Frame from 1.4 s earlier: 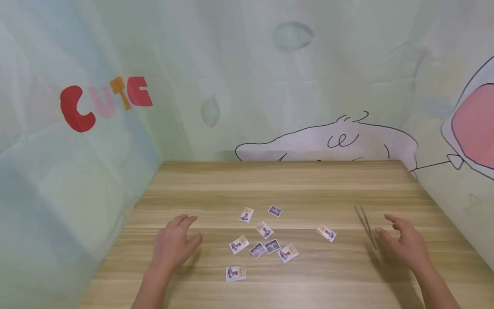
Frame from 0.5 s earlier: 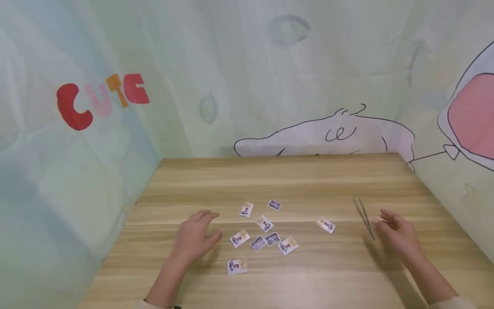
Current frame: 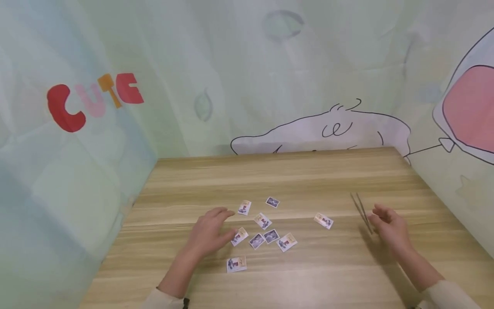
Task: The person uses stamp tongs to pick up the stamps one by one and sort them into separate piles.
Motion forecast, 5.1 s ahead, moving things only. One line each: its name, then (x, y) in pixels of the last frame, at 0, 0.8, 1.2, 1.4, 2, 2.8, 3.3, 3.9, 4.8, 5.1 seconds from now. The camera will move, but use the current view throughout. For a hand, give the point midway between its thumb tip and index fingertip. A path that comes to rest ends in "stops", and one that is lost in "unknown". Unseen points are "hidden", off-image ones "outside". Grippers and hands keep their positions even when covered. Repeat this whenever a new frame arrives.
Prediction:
metal stamp tongs: (362, 213) (361, 210) (362, 208) (361, 208) (361, 208) (358, 208) (357, 207) (359, 204) (351, 206) (343, 207)
left hand: (226, 220) (248, 220) (251, 226) (251, 227) (252, 232) (252, 237) stops
right hand: (361, 207) (352, 209) (352, 212) (351, 212) (350, 211) (351, 212) (350, 212) (355, 208) (347, 209) (338, 210)

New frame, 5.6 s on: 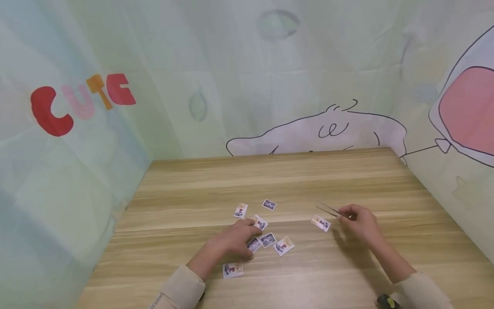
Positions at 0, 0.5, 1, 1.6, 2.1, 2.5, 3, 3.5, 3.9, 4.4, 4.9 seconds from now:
metal stamp tongs: (333, 212) (326, 214) (317, 214) (306, 215) (297, 218) (292, 224) (288, 224) stops
right hand: (329, 214) (322, 216) (313, 216) (301, 217) (292, 218) (288, 224) (281, 224) (278, 224) stops

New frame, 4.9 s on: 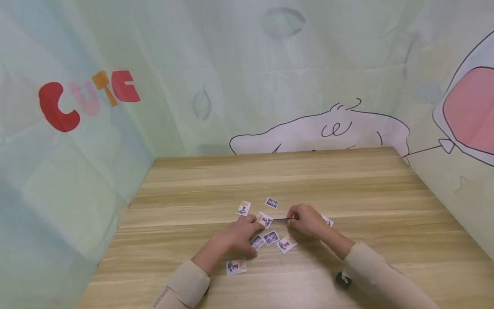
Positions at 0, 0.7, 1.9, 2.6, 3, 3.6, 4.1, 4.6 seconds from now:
metal stamp tongs: (287, 220) (289, 220) (309, 215) (323, 211) (333, 209) (341, 204) (347, 200) (348, 195)
white and orange illustrated stamp: (265, 220) (267, 218) (286, 209) (303, 202) (311, 199) (320, 194) (326, 189) (329, 183)
left hand: (252, 238) (252, 239) (264, 230) (268, 223) (270, 220) stops
right hand: (279, 220) (282, 221) (304, 216) (318, 213) (326, 212) (333, 207) (339, 203) (341, 198)

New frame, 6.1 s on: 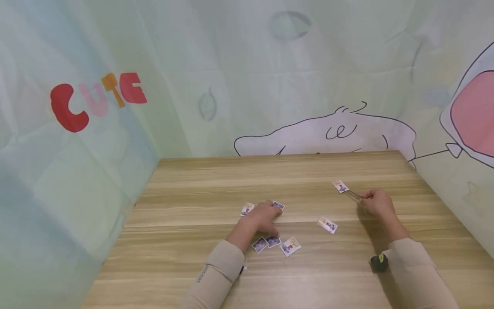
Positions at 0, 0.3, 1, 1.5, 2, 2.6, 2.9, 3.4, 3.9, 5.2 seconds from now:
metal stamp tongs: (359, 197) (361, 197) (356, 200) (346, 202) (335, 204) (326, 207) (319, 209) (311, 209) (307, 211) (299, 210)
right hand: (352, 201) (356, 202) (348, 204) (340, 206) (330, 208) (320, 210) (313, 210) (306, 210) (301, 213) (293, 212)

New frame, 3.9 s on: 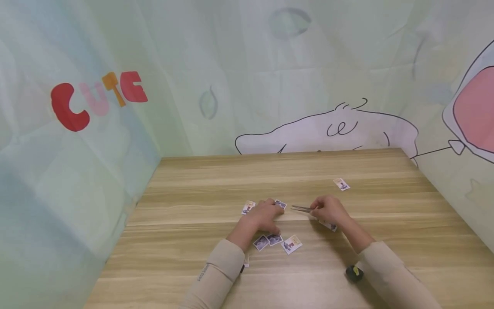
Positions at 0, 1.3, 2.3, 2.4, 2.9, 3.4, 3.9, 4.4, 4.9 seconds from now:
metal stamp tongs: (307, 209) (300, 208) (303, 207) (302, 206) (295, 205) (288, 201) (284, 198) (279, 196) (275, 195)
small dark purple stamp: (280, 204) (280, 205) (283, 201) (282, 201) (276, 199) (269, 195) (266, 192) (261, 189) (257, 188)
left hand: (273, 221) (272, 221) (270, 222) (269, 223) (261, 223) (253, 221) (244, 219) (239, 218) (237, 219)
right hand: (301, 211) (294, 210) (297, 209) (296, 209) (289, 207) (283, 203) (279, 199) (273, 197) (269, 195)

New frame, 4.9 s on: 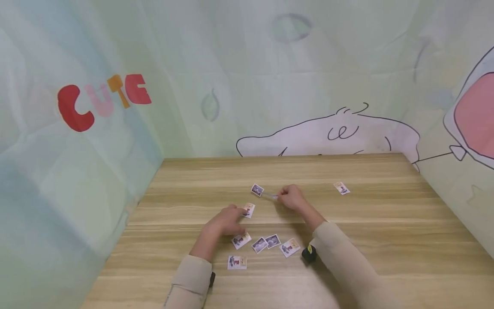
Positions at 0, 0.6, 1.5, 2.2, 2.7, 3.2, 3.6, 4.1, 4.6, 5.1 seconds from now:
metal stamp tongs: (275, 197) (273, 196) (273, 194) (277, 198) (277, 200) (274, 207) (272, 205) (269, 204) (268, 206) (268, 208)
right hand: (269, 198) (267, 197) (266, 197) (271, 202) (271, 202) (269, 207) (267, 205) (264, 205) stops

